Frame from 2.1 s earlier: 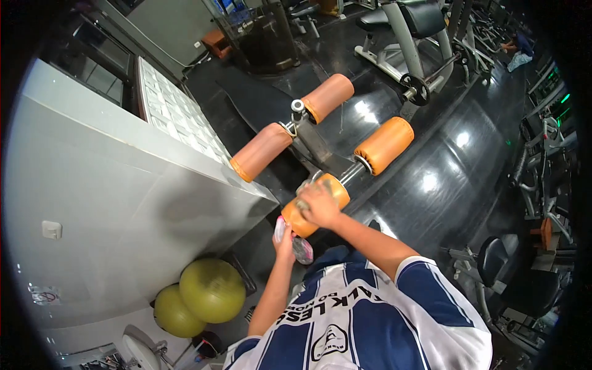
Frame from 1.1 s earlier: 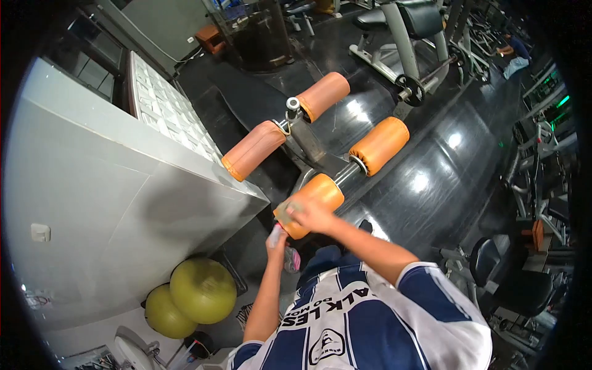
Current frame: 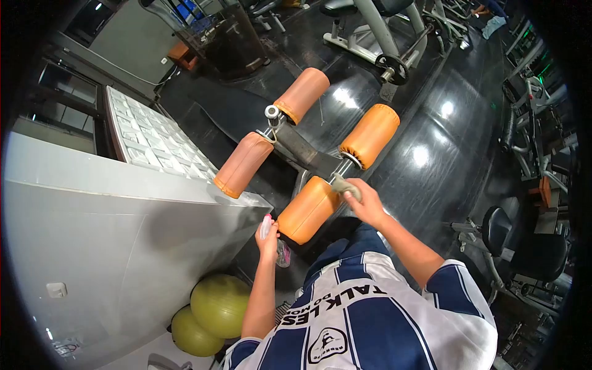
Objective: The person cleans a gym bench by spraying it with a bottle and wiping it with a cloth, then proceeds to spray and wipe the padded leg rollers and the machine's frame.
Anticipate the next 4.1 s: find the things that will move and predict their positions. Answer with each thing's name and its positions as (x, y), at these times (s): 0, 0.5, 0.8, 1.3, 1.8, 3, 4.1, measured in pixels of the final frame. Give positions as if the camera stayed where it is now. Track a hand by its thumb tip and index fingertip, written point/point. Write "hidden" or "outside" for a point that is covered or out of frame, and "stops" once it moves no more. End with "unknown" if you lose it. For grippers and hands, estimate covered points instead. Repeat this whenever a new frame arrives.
clear spray bottle with pink nozzle: (278, 244) (275, 272) (261, 259) (254, 220) (264, 233) (241, 220) (238, 215)
beige cleaning cloth: (346, 188) (283, 232) (308, 196) (319, 172) (298, 170) (221, 180) (224, 182)
left hand: (277, 221)/(271, 215) (267, 251)/(267, 249) (247, 240)/(249, 239) (248, 195)/(248, 201) (246, 215)/(250, 216) (230, 207)/(231, 207) (225, 198)/(227, 197)
right hand: (344, 193)/(344, 182) (279, 243)/(275, 235) (305, 188)/(305, 184) (313, 166)/(315, 163) (295, 173)/(292, 171) (232, 187)/(216, 188) (235, 189)/(219, 185)

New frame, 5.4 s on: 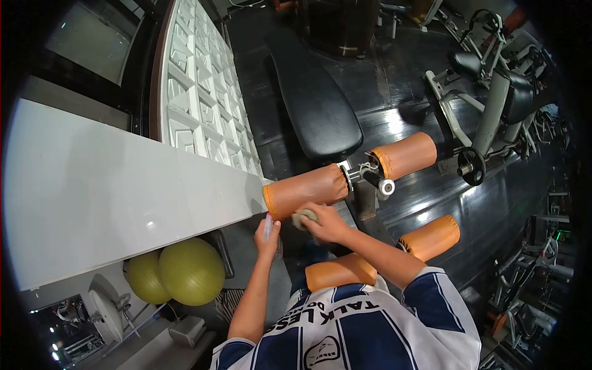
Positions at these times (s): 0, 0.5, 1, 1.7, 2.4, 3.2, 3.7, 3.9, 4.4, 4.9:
clear spray bottle with pink nozzle: (273, 237) (275, 241) (270, 243) (276, 237) (269, 229) (272, 225) (272, 237) (270, 240) (270, 233) (266, 269)
beige cleaning cloth: (304, 218) (324, 189) (318, 204) (321, 174) (343, 188) (345, 219) (296, 191) (303, 216) (336, 173) (298, 244)
left hand: (277, 218)/(274, 220) (277, 224)/(275, 225) (274, 229)/(268, 223) (283, 223)/(278, 216) (277, 214)/(269, 204) (270, 200)/(269, 198) (274, 214)/(272, 210) (268, 218)/(267, 213) (272, 212)/(269, 207) (257, 249)/(261, 245)
right hand: (304, 216)/(302, 208) (319, 193)/(318, 180) (317, 185)/(313, 188) (316, 178)/(315, 165) (340, 185)/(344, 173) (346, 209)/(346, 200) (293, 204)/(286, 187) (300, 234)/(289, 219) (328, 184)/(327, 169) (294, 237)/(290, 227)

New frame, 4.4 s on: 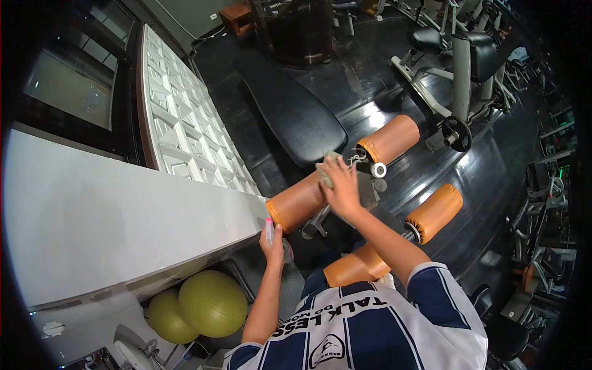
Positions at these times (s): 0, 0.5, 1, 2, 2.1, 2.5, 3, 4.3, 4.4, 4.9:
clear spray bottle with pink nozzle: (280, 243) (285, 279) (300, 269) (391, 320) (394, 320) (395, 315) (370, 298) (368, 285) (383, 284) (467, 268)
beige cleaning cloth: (328, 170) (309, 246) (365, 246) (439, 290) (438, 290) (433, 286) (415, 229) (400, 252) (414, 259) (470, 263)
left hand: (278, 223)/(274, 219) (272, 261)/(275, 258) (271, 258)/(291, 249) (386, 308)/(388, 300) (391, 308)/(393, 299) (397, 300)/(397, 292) (374, 285)/(371, 275) (378, 275)/(372, 262) (393, 274)/(387, 263) (473, 263)/(471, 250)
right hand: (324, 182)/(319, 168) (304, 240)/(299, 232) (369, 239)/(364, 230) (441, 283)/(440, 274) (441, 283)/(439, 274) (439, 274)/(434, 269) (420, 223)/(418, 212) (402, 250)/(400, 242) (417, 254)/(413, 248) (474, 259)/(471, 255)

